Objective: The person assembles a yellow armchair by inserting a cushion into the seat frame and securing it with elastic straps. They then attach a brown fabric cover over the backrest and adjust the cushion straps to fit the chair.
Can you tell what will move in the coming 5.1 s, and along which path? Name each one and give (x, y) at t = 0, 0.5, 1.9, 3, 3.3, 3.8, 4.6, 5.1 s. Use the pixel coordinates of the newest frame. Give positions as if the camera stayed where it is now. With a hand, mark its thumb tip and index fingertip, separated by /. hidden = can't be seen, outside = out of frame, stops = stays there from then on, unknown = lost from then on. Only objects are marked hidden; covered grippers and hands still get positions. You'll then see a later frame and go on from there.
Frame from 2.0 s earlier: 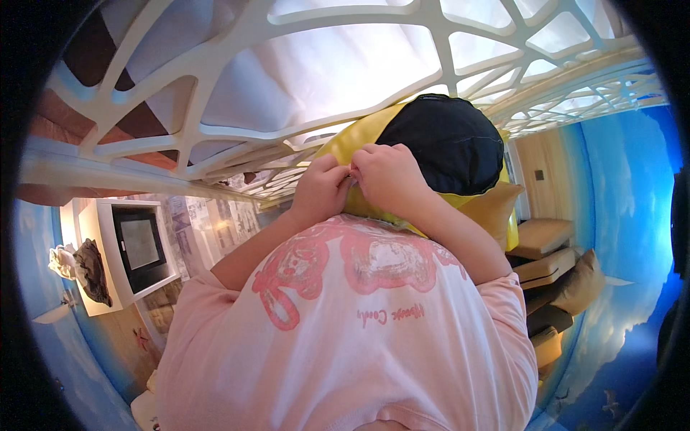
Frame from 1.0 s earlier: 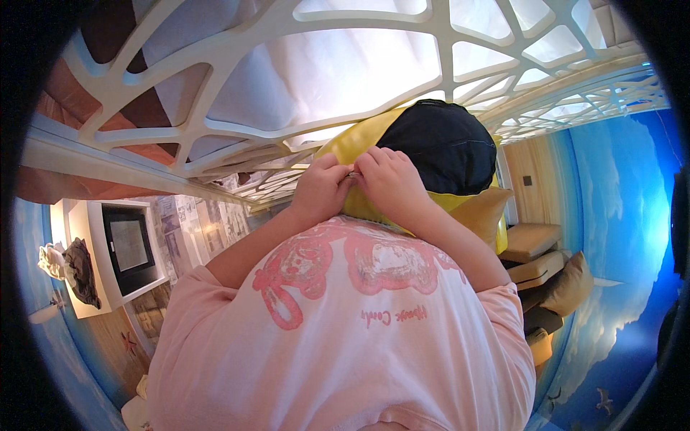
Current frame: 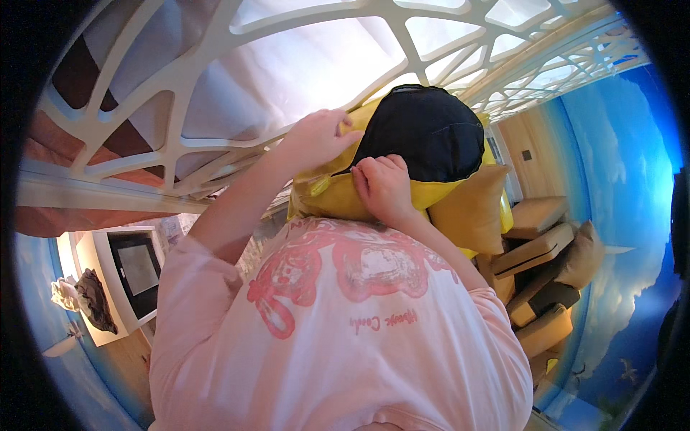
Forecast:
yellow zippered cushion cover: (345, 189) (354, 205) (366, 179) (350, 181) (347, 173) (345, 175) (348, 182) (348, 185)
black cushion insert: (423, 133) (428, 140) (424, 123) (413, 122) (414, 122) (414, 123) stops
left hand: (357, 143)/(342, 133) (355, 159)/(353, 136) (352, 145)/(350, 137) (331, 170)/(330, 157) (328, 172)/(334, 157) (327, 176)/(334, 158) (332, 179)/(333, 160) (345, 168)/(332, 156)
right hand: (356, 170)/(362, 174) (361, 192)/(367, 183) (372, 157)/(373, 154) (358, 163)/(361, 155) (328, 172)/(338, 163) (328, 175)/(337, 167) (349, 161)/(357, 161) (352, 162)/(356, 160)

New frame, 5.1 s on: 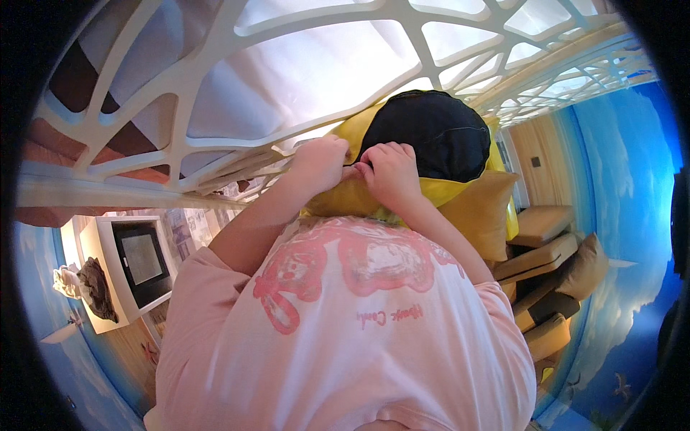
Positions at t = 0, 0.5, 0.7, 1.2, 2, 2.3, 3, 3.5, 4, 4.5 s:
yellow zippered cushion cover: (356, 189) (374, 188) (375, 189) (374, 192) (370, 190) (371, 189) (359, 178) (354, 186) (369, 187) (374, 187)
left hand: (354, 171)/(342, 158) (351, 174)/(342, 168) (350, 179)/(343, 171) (349, 193)/(337, 160) (340, 185)/(343, 175) (338, 181)/(342, 172) (338, 177)/(341, 168) (341, 178)/(341, 166) (337, 177)/(338, 166) (339, 177)/(336, 167)
right hand: (361, 166)/(366, 164) (393, 169)/(381, 154) (391, 180)/(370, 173) (382, 183)/(362, 180) (373, 180)/(358, 183) (373, 177)/(361, 174) (340, 177)/(351, 177) (360, 169)/(369, 168) (389, 193)/(370, 168) (377, 186)/(365, 169)

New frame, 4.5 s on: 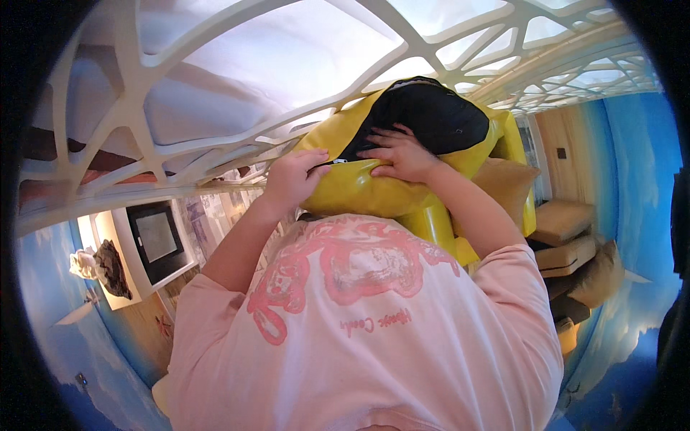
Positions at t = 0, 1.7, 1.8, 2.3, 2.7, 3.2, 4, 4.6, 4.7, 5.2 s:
yellow zippered cushion cover: (369, 178) (368, 176) (368, 174) (377, 158) (381, 161) (384, 161) (378, 171) (382, 194) (383, 195) (386, 184)
black cushion insert: (423, 119) (443, 126) (445, 125) (443, 129) (442, 129) (443, 129) (441, 118) (451, 146) (453, 148) (466, 148)
left hand: (327, 168)/(325, 157) (364, 165)/(351, 153) (364, 165)/(351, 154) (363, 158)/(353, 154) (365, 156)/(357, 154) (368, 155)/(359, 155) (393, 127)/(372, 120) (386, 154)/(376, 151) (390, 159)/(378, 154) (397, 173)/(383, 170)
right hand: (374, 177)/(361, 157) (371, 169)/(373, 157) (373, 170)/(377, 160) (344, 169)/(353, 162) (339, 163)/(347, 159) (344, 158)/(347, 155) (415, 163)/(419, 149) (409, 182)/(410, 156) (411, 180)/(414, 152) (408, 171)/(420, 147)

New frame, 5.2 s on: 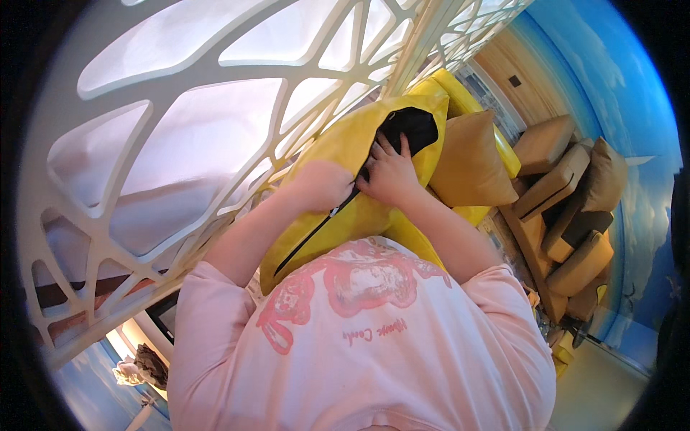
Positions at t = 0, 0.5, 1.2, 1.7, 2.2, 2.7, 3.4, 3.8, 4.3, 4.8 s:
yellow zippered cushion cover: (345, 199) (355, 190) (352, 194) (355, 199) (351, 195) (350, 194) (357, 192) (362, 183) (356, 178) (360, 172)
black cushion insert: (404, 129) (426, 144) (426, 139) (427, 141) (424, 149) (424, 148) (408, 128) (403, 116) (398, 120) (411, 121)
left hand: (348, 186)/(336, 188) (381, 182)/(364, 186) (374, 178)/(363, 188) (372, 201)/(360, 194) (368, 191)/(358, 192) (369, 187)/(358, 190) (368, 160)/(348, 156) (380, 123)/(363, 112) (370, 132)/(360, 137) (377, 149)/(370, 149)
right hand: (361, 177)/(362, 150) (389, 181)/(387, 166) (377, 189)/(379, 184) (382, 187)/(386, 181) (359, 200)/(368, 195) (353, 203)/(359, 198) (399, 160)/(401, 157) (407, 147)/(392, 137) (367, 168)/(367, 136) (389, 165)/(390, 152)

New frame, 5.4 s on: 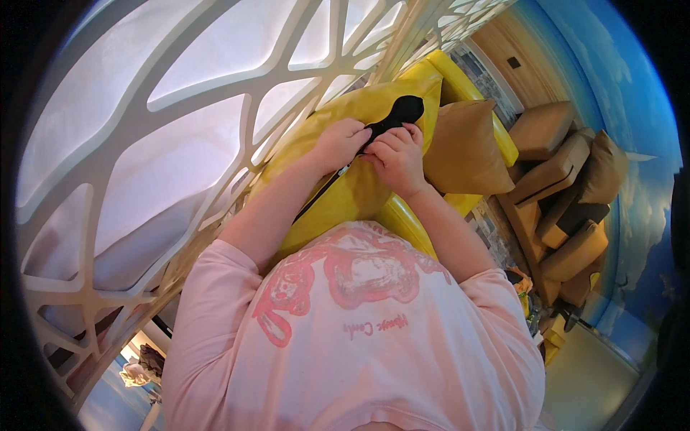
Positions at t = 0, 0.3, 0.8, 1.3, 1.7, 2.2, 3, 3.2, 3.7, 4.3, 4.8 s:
yellow zippered cushion cover: (345, 175) (343, 172) (343, 171) (343, 172) (349, 169) (349, 181) (341, 204) (337, 198) (334, 185) (322, 176) (320, 176)
black cushion insert: (403, 111) (406, 113) (405, 117) (407, 117) (406, 112) (399, 112) (367, 144) (372, 136) (357, 132) (357, 127) (362, 125)
left hand: (367, 132)/(361, 141) (370, 146)/(361, 145) (365, 154)/(357, 147) (367, 155)/(361, 148) (370, 125)/(359, 133) (373, 151)/(352, 143) (359, 141)/(356, 105) (364, 134)/(368, 102) (344, 141)/(346, 95) (341, 184)/(310, 129) (339, 182)/(311, 128)
right hand: (366, 155)/(371, 151) (374, 151)/(380, 145) (363, 166)/(368, 160) (347, 167)/(357, 166) (380, 140)/(385, 144) (391, 148)/(394, 141) (370, 200)/(370, 197) (369, 189)/(372, 188) (358, 150)/(376, 132) (327, 182)/(329, 176) (330, 177)/(330, 176)

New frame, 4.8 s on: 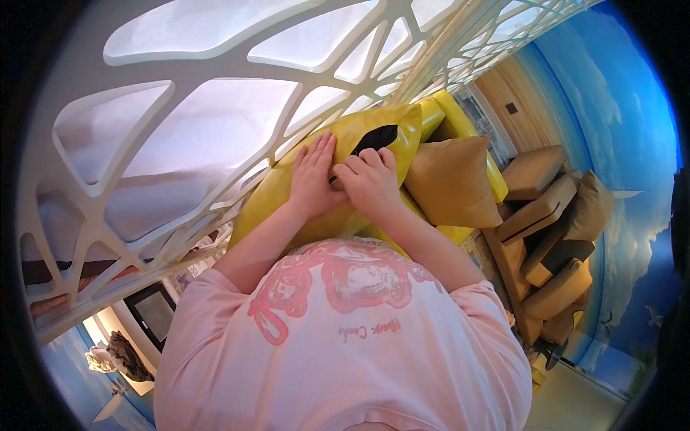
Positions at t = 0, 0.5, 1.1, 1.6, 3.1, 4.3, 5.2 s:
yellow zippered cushion cover: (334, 178) (333, 178) (333, 181) (333, 181) (356, 181) (352, 180) (350, 178)
left hand: (348, 188)/(332, 135) (345, 185)/(334, 137) (346, 181)/(334, 138) (352, 186)/(342, 139) (367, 191)/(352, 140) (366, 189)/(353, 140) (364, 191)/(345, 137)
right hand: (344, 178)/(345, 177) (343, 170)/(345, 170) (340, 178)/(339, 174) (348, 171)/(350, 170) (379, 175)/(383, 122) (368, 159)/(372, 154) (368, 152)/(370, 129)

